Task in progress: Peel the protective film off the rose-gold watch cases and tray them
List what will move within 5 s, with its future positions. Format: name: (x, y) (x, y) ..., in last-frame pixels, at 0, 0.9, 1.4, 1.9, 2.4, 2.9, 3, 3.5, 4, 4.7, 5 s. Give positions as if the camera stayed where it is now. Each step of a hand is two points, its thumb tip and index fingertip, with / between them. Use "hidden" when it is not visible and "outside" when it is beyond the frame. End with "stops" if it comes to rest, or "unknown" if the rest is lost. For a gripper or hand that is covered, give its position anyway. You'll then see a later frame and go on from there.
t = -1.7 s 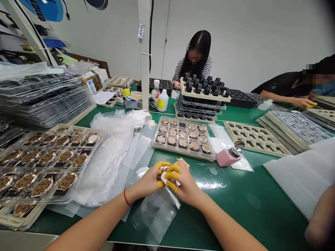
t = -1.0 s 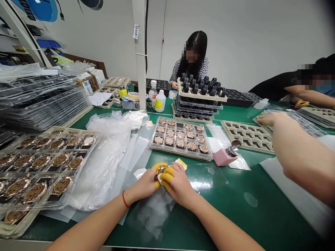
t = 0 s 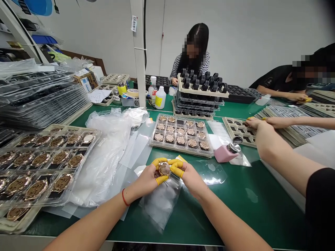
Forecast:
small white card with yellow edge: (181, 160) (181, 160) (177, 158) (175, 157) (168, 164) (167, 168) (166, 167) hidden hidden hidden (183, 160)
clear plastic bag of round films: (160, 202) (159, 204) (159, 205) (158, 203) (156, 200) (154, 207) (153, 206) (152, 206) (153, 206) (152, 206) (154, 204)
right hand: (169, 168)/(170, 172) (168, 169)/(170, 173) (173, 165)/(172, 165) (179, 160)/(178, 163) (172, 167)/(170, 170) (174, 171)/(168, 171) (173, 172)/(168, 172) (175, 178)/(168, 177) (174, 176)/(168, 177) (175, 168)/(170, 169) (185, 160)/(183, 154)

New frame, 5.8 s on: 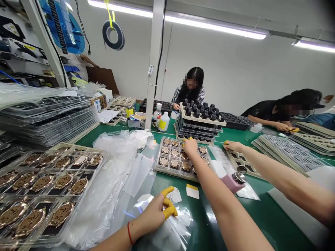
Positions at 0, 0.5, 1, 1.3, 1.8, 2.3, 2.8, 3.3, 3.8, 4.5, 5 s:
rose-gold watch case: (175, 143) (176, 145) (170, 201) (169, 199) (170, 207) (169, 194) (166, 189) (165, 188) (168, 191) (174, 201) (173, 201)
small white wiping cloth: (175, 195) (175, 195) (176, 194) (176, 197) (170, 205) (174, 188) stops
clear plastic bag of round films: (165, 229) (164, 230) outside outside outside (170, 237) (169, 227) (168, 227) (170, 231) (170, 246) (169, 248)
left hand: (176, 210)/(175, 192) (171, 195)/(170, 183) (179, 213)/(175, 193) (175, 211)/(174, 193) (179, 219)/(181, 202) (174, 202)/(171, 186) (172, 197)/(166, 180) (172, 196)/(166, 180) (174, 201)/(170, 184) (178, 212)/(178, 194) (177, 213)/(177, 194)
right hand: (182, 143)/(181, 142) (174, 147)/(174, 144) (177, 195)/(176, 191) (180, 200)/(179, 200) (175, 208)/(171, 209) (183, 192)/(180, 185) (181, 201)/(177, 190) (182, 204)/(176, 190) (186, 203)/(186, 205) (180, 200)/(179, 206) (177, 200)/(178, 205)

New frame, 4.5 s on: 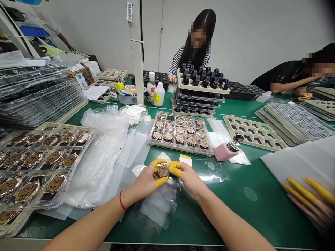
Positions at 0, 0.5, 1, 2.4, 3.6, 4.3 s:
rose-gold watch case: (163, 169) (162, 170) (163, 168) (160, 170) (161, 169) (177, 118)
small white card with yellow edge: (185, 160) (185, 160) (184, 160) (166, 166) (178, 167) (186, 164)
clear plastic bag of round films: (158, 204) (157, 205) (157, 204) (153, 206) (151, 207) (156, 197)
right hand: (167, 168)/(167, 173) (166, 169)/(167, 173) (186, 163)/(188, 160) (174, 170)/(167, 171) (181, 167)/(176, 162) (175, 116)/(176, 116)

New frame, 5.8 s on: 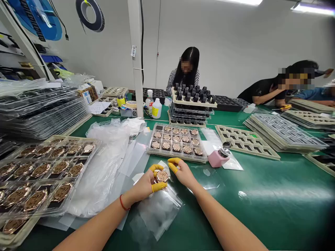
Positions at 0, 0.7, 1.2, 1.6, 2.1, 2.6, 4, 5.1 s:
rose-gold watch case: (162, 176) (159, 176) (159, 177) (157, 169) (157, 170) (161, 175) (161, 174) (159, 173)
small white wiping cloth: (164, 167) (163, 172) (159, 175) (160, 164) stops
clear plastic bag of round films: (158, 213) (156, 208) (156, 212) (156, 202) (155, 205) (157, 208) (157, 206) (156, 209)
left hand: (167, 185)/(165, 170) (167, 183)/(165, 170) (167, 184)/(167, 172) (160, 174)/(158, 161) (161, 176)/(159, 163) (166, 183)/(166, 169) stops
right hand: (167, 166)/(166, 163) (165, 176)/(162, 177) (164, 177)/(161, 179) (169, 171)/(168, 174) (171, 170)/(172, 172) (165, 172)/(163, 176) (170, 170)/(169, 170) (172, 170)/(167, 169)

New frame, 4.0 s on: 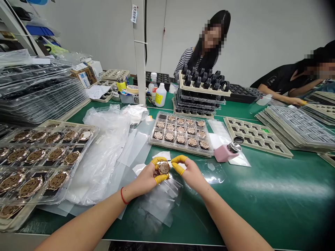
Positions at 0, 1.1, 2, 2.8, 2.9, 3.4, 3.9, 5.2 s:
rose-gold watch case: (163, 168) (163, 168) (162, 168) (165, 165) (166, 158) (164, 114) (162, 117) (162, 117)
clear plastic bag of round films: (158, 201) (157, 204) (154, 206) (152, 209) (154, 205) (155, 192) (158, 194) (156, 197)
left hand: (169, 176)/(167, 161) (170, 176)/(170, 161) (169, 176)/(169, 164) (168, 175)/(167, 156) (167, 173)/(164, 154) (165, 171)/(167, 163) (166, 170)/(167, 162) (164, 171)/(166, 159)
right hand: (173, 164)/(172, 163) (176, 163)/(170, 162) (173, 168)/(169, 169) (166, 163)/(165, 152) (165, 153)/(165, 144) (165, 113)/(164, 112) (199, 121)/(201, 122) (160, 140)/(159, 133)

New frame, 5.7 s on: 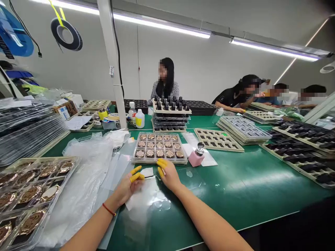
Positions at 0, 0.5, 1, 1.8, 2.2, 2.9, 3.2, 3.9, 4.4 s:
clear plastic bag of round films: (141, 204) (153, 191) (147, 190) (142, 203) outside outside outside (183, 204) (200, 174)
clear plastic tray of brown-faced watch cases: (24, 196) (24, 196) (24, 196) (24, 196) (24, 196) outside outside (148, 141) (167, 144)
left hand: (141, 175)/(140, 167) (146, 162)/(150, 159) (145, 159)/(150, 161) (135, 172)/(140, 169) outside/(56, 250) (22, 238)/(39, 227) (10, 233)/(28, 223) (164, 156)/(171, 155) (191, 152)/(199, 151)
right hand: (160, 168)/(156, 164) (181, 157)/(179, 157) (183, 157)/(183, 157) (179, 156)/(180, 151) (162, 172)/(159, 167) (165, 171)/(161, 167) (168, 171)/(161, 167) unknown

